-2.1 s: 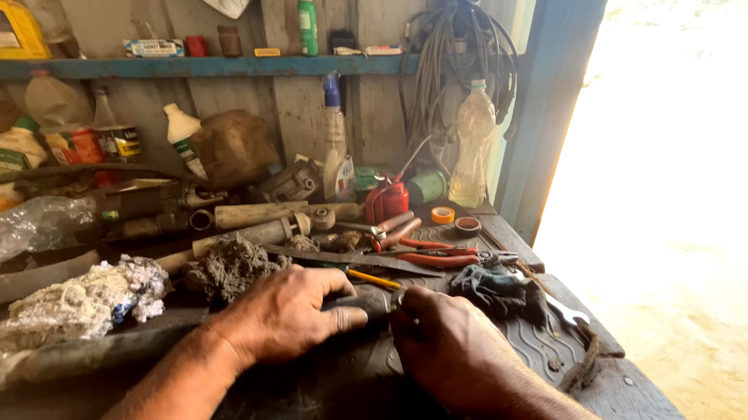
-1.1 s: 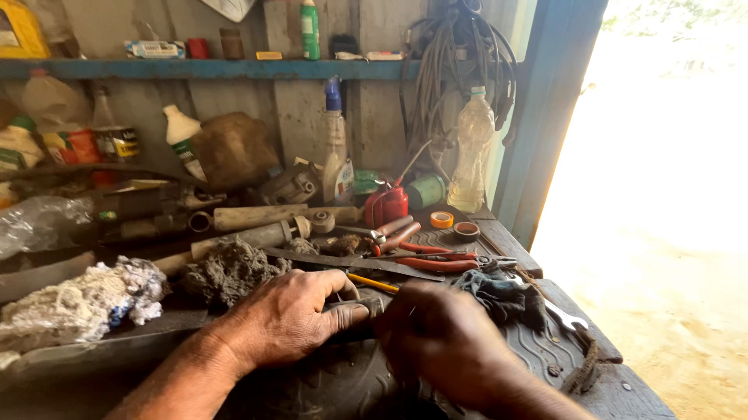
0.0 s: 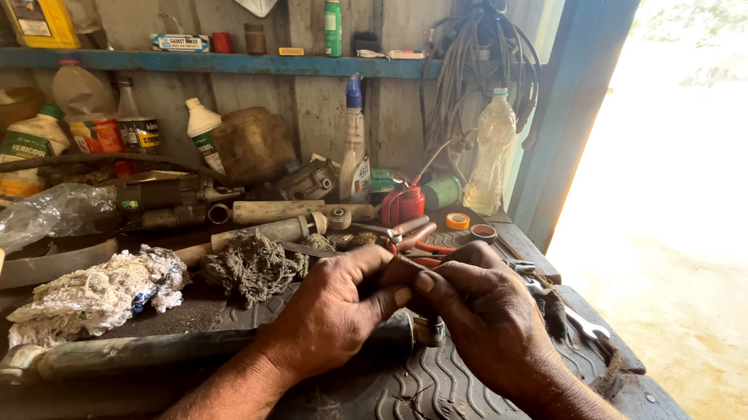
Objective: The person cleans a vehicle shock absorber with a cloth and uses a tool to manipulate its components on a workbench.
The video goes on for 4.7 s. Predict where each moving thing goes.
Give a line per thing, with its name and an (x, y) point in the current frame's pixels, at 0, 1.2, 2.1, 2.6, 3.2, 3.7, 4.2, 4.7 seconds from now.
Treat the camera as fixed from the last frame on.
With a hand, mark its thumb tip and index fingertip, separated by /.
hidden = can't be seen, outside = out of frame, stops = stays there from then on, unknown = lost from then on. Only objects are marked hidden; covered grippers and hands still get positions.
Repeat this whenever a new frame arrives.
long dark shock absorber: (222, 348) (222, 348) (222, 348) (222, 348) (222, 348) (217, 349) (221, 340) (225, 329)
small piece of brown sandpaper: (404, 274) (387, 293) (389, 305) (384, 308) (382, 313) (411, 275) (411, 298) (404, 300)
left hand: (412, 294)/(417, 273) (395, 254)/(403, 262) (408, 272)/(400, 291) (401, 272)/(389, 293) (403, 269)/(400, 292) (416, 334)/(396, 277) (399, 328)/(390, 275) (389, 327)/(381, 298)
right hand: (423, 279)/(418, 286) (399, 294)/(401, 271) (407, 304)/(408, 293) (400, 302)/(409, 291) (402, 310)/(402, 298) (428, 288)/(433, 279) (413, 311)/(406, 274) (410, 323)/(404, 288)

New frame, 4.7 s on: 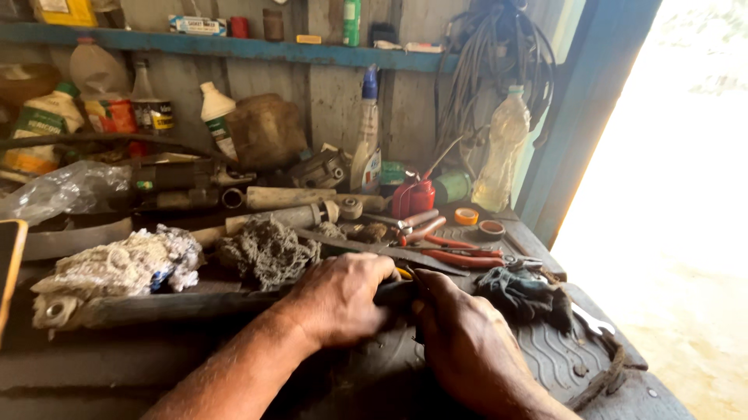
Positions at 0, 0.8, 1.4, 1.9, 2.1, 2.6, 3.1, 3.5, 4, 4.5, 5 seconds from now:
long dark shock absorber: (240, 306) (240, 316) (246, 312) (243, 306) (238, 312) (241, 314) (243, 301) (246, 302) (240, 327) (242, 319) (236, 332)
left hand: (400, 312)/(393, 283) (406, 312)/(400, 291) (412, 323)/(394, 295) (408, 302)/(402, 285) (407, 306)/(395, 289) (411, 306)/(401, 293) (406, 291)/(396, 290) (413, 328)/(390, 287) (420, 323)/(408, 288) (416, 309)/(402, 292) (423, 347)/(403, 300)
right hand: (422, 308)/(417, 275) (430, 295)/(424, 293) (434, 294)/(424, 281) (435, 306)/(421, 291) (427, 290)/(421, 283) (425, 296)/(422, 295) (441, 304)/(434, 311) (433, 284)/(435, 290) (431, 295)/(432, 296) (442, 301)/(433, 300) (427, 286)/(422, 297)

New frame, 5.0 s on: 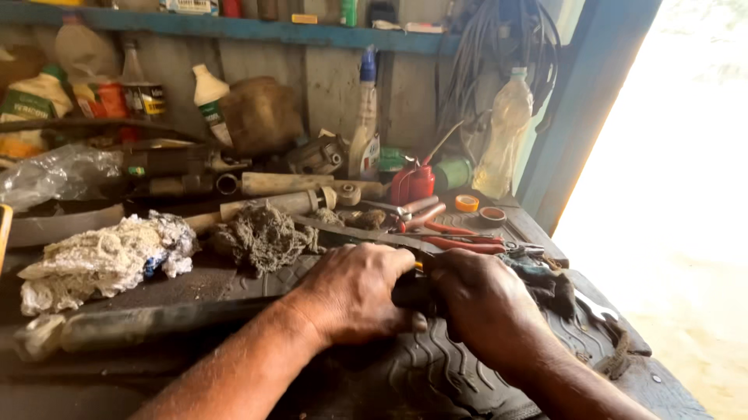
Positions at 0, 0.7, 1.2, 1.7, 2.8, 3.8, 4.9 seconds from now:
long dark shock absorber: (236, 314) (246, 302) (247, 297) (254, 297) (252, 289) (250, 306) (254, 300)
small piece of brown sandpaper: (428, 271) (434, 262) (436, 267) hidden hidden (445, 259) (441, 263)
left hand: (428, 329)/(408, 282) (427, 306)/(409, 279) (431, 313)/(406, 264) (433, 308)/(417, 279) (431, 298)/(407, 269) (434, 291)/(411, 265) (430, 296)/(413, 271)
right hand: (432, 267)/(427, 279) (444, 273)/(443, 281) (439, 269)/(436, 272) (442, 263)/(443, 265) (437, 266)/(438, 277) (452, 261)/(444, 251) (453, 264)/(442, 250)

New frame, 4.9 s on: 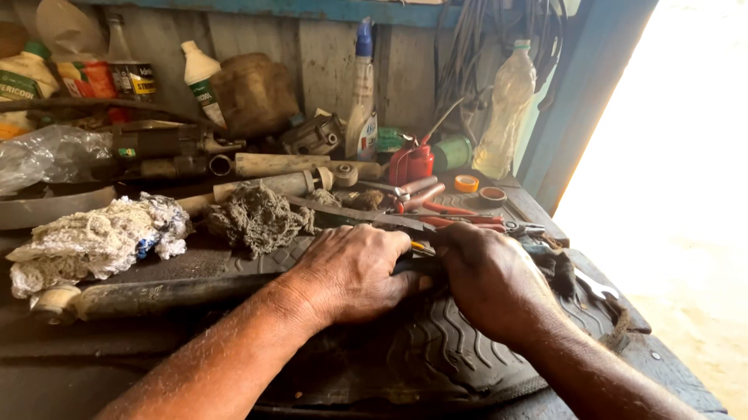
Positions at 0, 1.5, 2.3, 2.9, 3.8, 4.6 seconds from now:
long dark shock absorber: (245, 289) (232, 294) (225, 294) (215, 301) (225, 296) (224, 302)
small piece of brown sandpaper: (435, 250) (473, 222) (437, 257) (437, 249) (448, 258) (438, 242)
left hand: (424, 283)/(406, 259) (419, 291)/(397, 257) (412, 297)/(410, 260) (416, 302)/(403, 259) (416, 302)/(400, 271) (416, 309)/(391, 274)
right hand: (446, 250)/(436, 236) (484, 221)/(471, 228) (441, 266)/(451, 260) (440, 240)/(448, 235) (443, 262)/(451, 252) (442, 247)/(447, 248)

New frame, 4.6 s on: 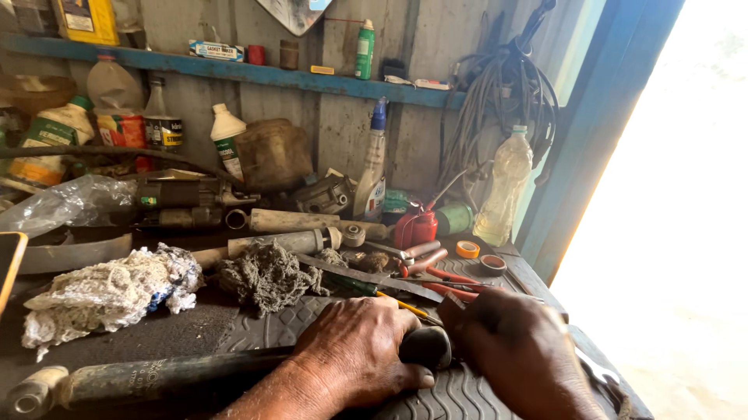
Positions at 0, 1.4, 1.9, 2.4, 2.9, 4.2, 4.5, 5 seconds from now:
small piece of brown sandpaper: (451, 315) (431, 307) (439, 307) (414, 296) (414, 297) (450, 321) (451, 318) (467, 315)
left hand: (429, 387)/(405, 346) (433, 299)/(439, 314) (420, 304)/(420, 297) (417, 285)/(415, 291) (414, 267)/(422, 283) (431, 360)/(417, 339) (444, 357)/(432, 330) (433, 348)/(417, 330)
right hand: (455, 321)/(460, 321) (436, 323)/(445, 292) (445, 324)/(449, 282) (417, 320)/(420, 296) (432, 316)/(427, 289) (452, 319)/(469, 317) (459, 319)/(469, 319) (450, 372)/(454, 362)

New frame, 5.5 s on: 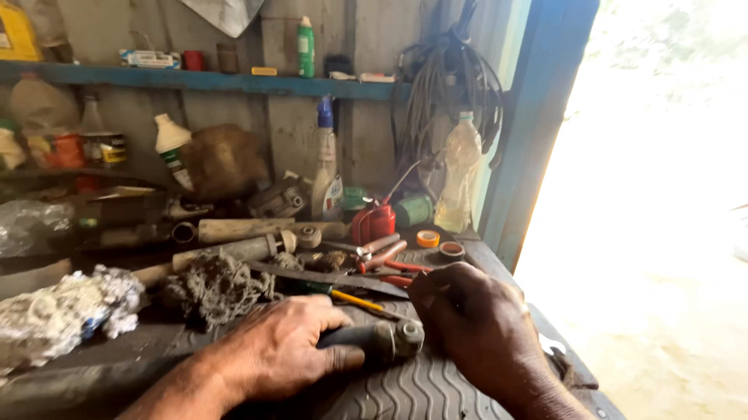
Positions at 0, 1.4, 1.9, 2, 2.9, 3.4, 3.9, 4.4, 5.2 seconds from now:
long dark shock absorber: (193, 365) (170, 367) (174, 361) (177, 365) (182, 371) (172, 376) (169, 387) (168, 396) (168, 414)
left hand: (360, 361)/(357, 336) (350, 370)/(356, 332) (352, 368)/(356, 316) (352, 370)/(352, 316) (343, 375)/(339, 323) (340, 364)/(333, 334) (345, 383)/(337, 333) (349, 390)/(341, 347) (350, 382)/(332, 333)
right hand: (424, 290)/(422, 293) (392, 322)/(382, 306) (411, 300)/(420, 308) (429, 297)/(427, 292) (424, 299)/(428, 295) (381, 326)/(372, 311) (420, 294)/(428, 305) (415, 324)/(417, 328) (425, 312)/(417, 303)

